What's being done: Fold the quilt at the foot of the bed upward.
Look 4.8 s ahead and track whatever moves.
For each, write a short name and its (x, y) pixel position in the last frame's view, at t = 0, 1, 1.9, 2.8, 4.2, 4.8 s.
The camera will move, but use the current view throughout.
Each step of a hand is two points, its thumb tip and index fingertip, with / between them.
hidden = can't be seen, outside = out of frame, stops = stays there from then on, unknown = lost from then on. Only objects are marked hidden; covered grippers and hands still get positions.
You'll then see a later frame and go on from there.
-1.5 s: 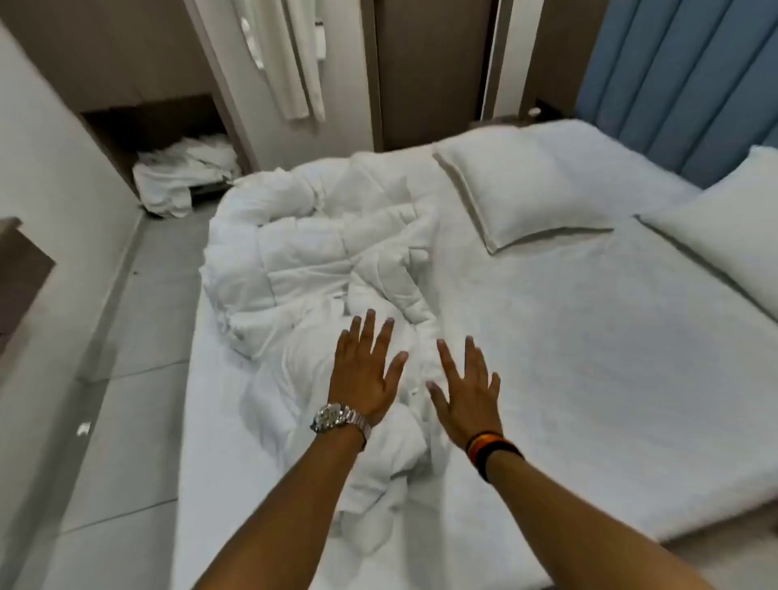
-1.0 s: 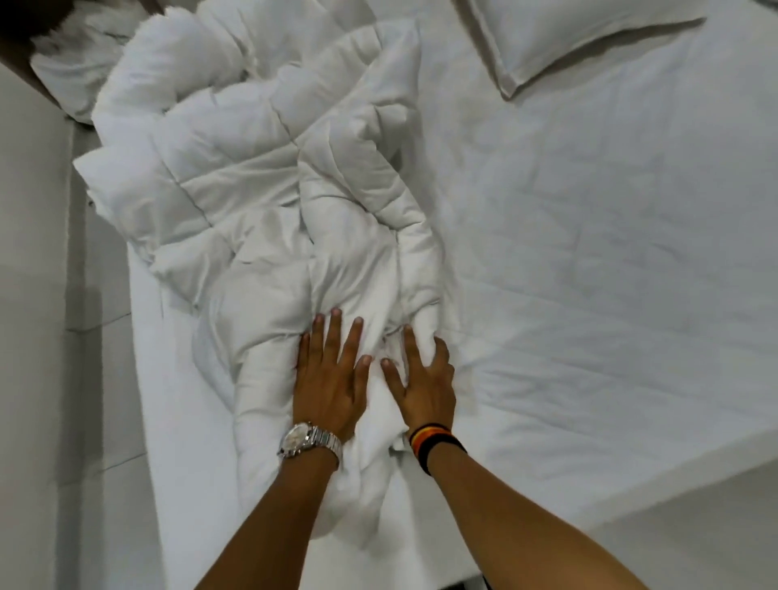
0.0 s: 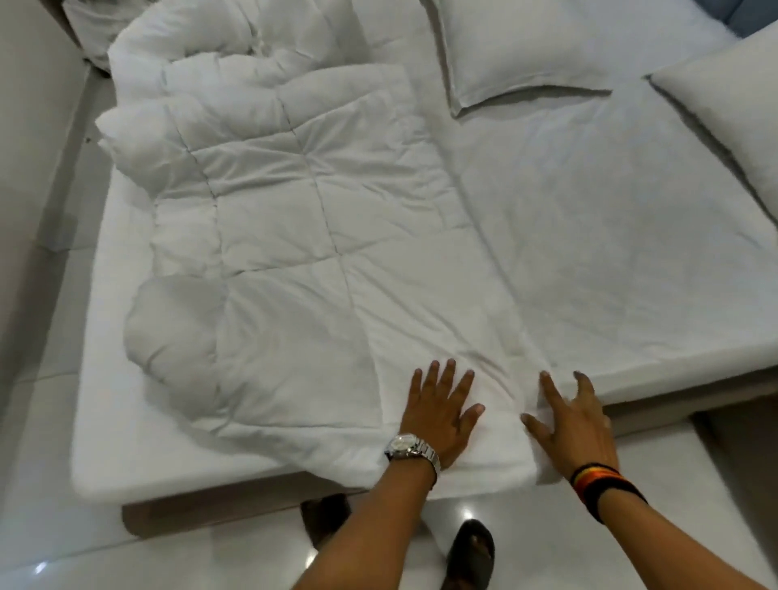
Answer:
white quilt: (304, 237) (231, 242) (250, 257) (265, 256) (159, 213) (189, 156)
left hand: (477, 405)/(468, 369) (184, 356)/(133, 339) (171, 329)/(132, 338) (329, 375)/(315, 339) (114, 297)/(87, 293) (167, 218)/(151, 217)
right hand: (526, 415)/(549, 374) (223, 366)/(253, 312) (210, 371)/(227, 329) (433, 371)/(468, 345) (132, 322)/(179, 295) (164, 267)/(197, 254)

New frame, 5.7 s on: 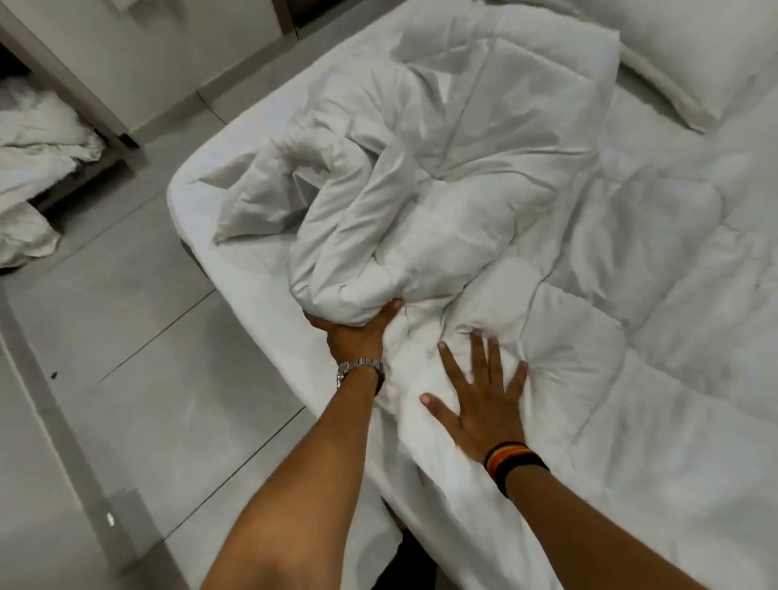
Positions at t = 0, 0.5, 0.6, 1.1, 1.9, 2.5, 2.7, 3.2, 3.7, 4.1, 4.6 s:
white quilt: (547, 280) (487, 269) (483, 251) (388, 190) (299, 140) (277, 117) (245, 80) (283, 92) (285, 109) (278, 106) (311, 157)
left hand: (402, 297)/(319, 303) (282, 319)/(191, 296) (226, 246)/(160, 252) (275, 98)/(217, 143) (125, 121)/(91, 126) (247, 74)/(238, 64) (218, 21)/outside (276, 37)/(290, 10) (228, 107)/(257, 108) (203, 126)/(229, 133) (284, 77)/(311, 70)
right hand: (428, 395)/(449, 345) (375, 369)/(408, 324) (356, 304)/(391, 260) (263, 209)/(301, 166) (150, 184)/(188, 164) (209, 103)/(248, 109) (202, 72)/(244, 66) (246, 106)/(278, 107) (187, 129)/(187, 148) (156, 155)/(148, 176) (174, 144)/(149, 171)

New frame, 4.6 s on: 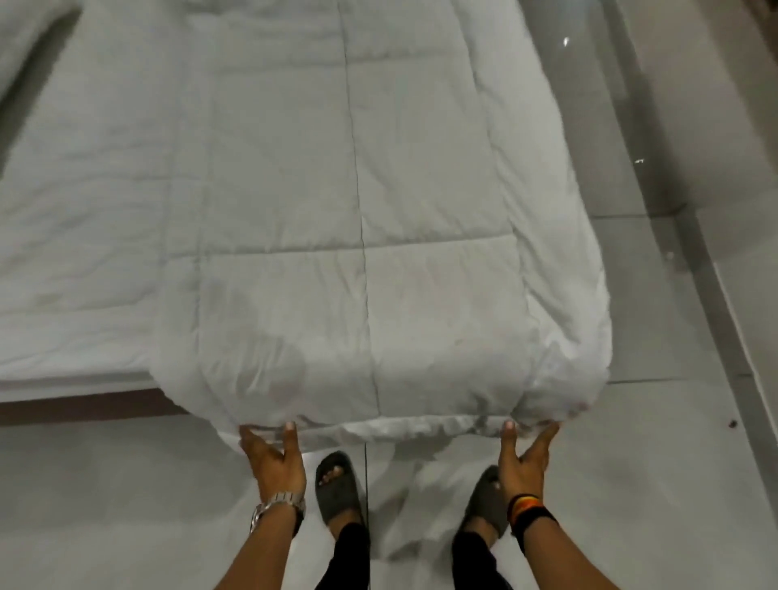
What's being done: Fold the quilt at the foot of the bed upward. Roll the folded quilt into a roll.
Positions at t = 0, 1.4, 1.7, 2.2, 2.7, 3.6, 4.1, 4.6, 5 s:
white quilt: (377, 195) (388, 215) outside (363, 62) (362, 83) (361, 110) (319, 221) outside (287, 25)
left hand: (289, 421)/(239, 426) (190, 519)/(95, 565) (128, 205)/(28, 269) (255, 225)/(170, 279) (230, 204)/(152, 194) (271, 256)/(195, 275) (185, 472)/(70, 498) (2, 30)/outside (183, 116)/(109, 172)
right hand: (508, 421)/(558, 421) (612, 477)/(733, 472) (611, 168)/(709, 152) (540, 238)/(628, 259) (469, 219)/(531, 198) (496, 243)/(587, 238) (501, 441)/(615, 424) outside (411, 98)/(504, 127)

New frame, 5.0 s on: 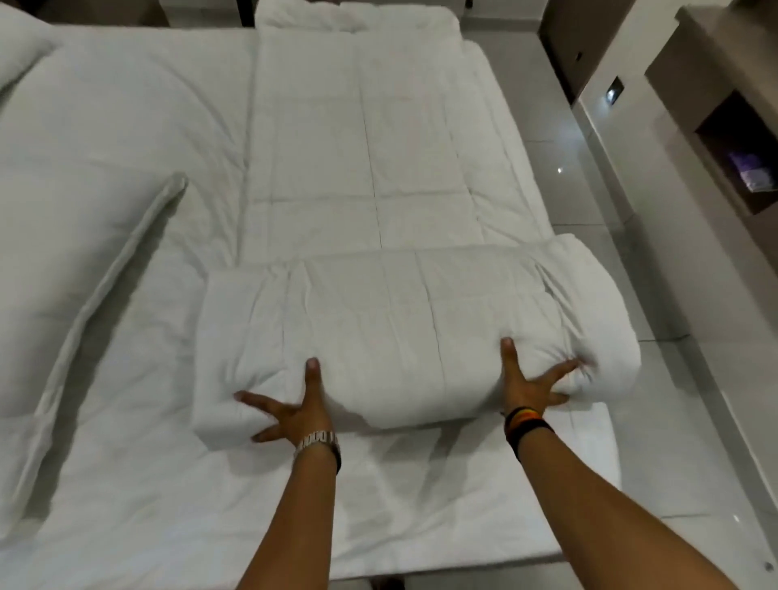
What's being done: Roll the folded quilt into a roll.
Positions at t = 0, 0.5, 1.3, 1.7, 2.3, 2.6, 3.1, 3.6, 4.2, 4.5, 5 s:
white quilt: (401, 280) (397, 296) (456, 585) (405, 315) (400, 297) (398, 364) outside (387, 341) (383, 295) (389, 307) (444, 515)
left hand: (315, 357)/(238, 396) (319, 400)/(234, 418) outside (294, 411)/(239, 402) (324, 359)/(242, 386) (307, 445)/(209, 472) outside (265, 455)/(213, 430) (306, 342)/(219, 368) (296, 373)/(207, 381) (306, 575)/(215, 520)
right hand: (501, 339)/(574, 358) (492, 368)/(565, 362) (632, 585)/(730, 564) (517, 387)/(567, 370) (471, 341)/(547, 349) (484, 421)/(568, 426) outside (467, 410)/(529, 401) (436, 319)/(522, 336) (452, 336)/(529, 340) (551, 518)/(624, 475)

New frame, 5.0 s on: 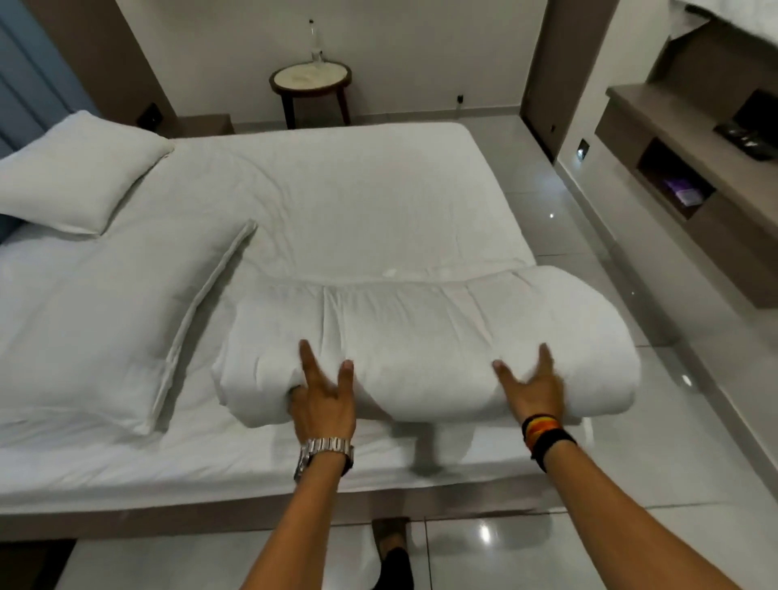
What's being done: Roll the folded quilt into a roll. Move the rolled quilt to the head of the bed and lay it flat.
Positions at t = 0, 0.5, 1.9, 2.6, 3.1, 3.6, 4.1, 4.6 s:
white quilt: (425, 349) (417, 344) (448, 325) (426, 298) (269, 243) outside outside outside
left hand: (350, 361)/(304, 339) (369, 344)/(346, 322) (415, 338)/(376, 356) (407, 302)/(358, 333) (206, 241)/(148, 246) outside outside outside
right hand: (493, 360)/(542, 342) (450, 350)/(469, 323) (411, 284)/(395, 259) (407, 260)/(388, 241) (301, 197)/(299, 171) (68, 222)/(110, 193) outside outside

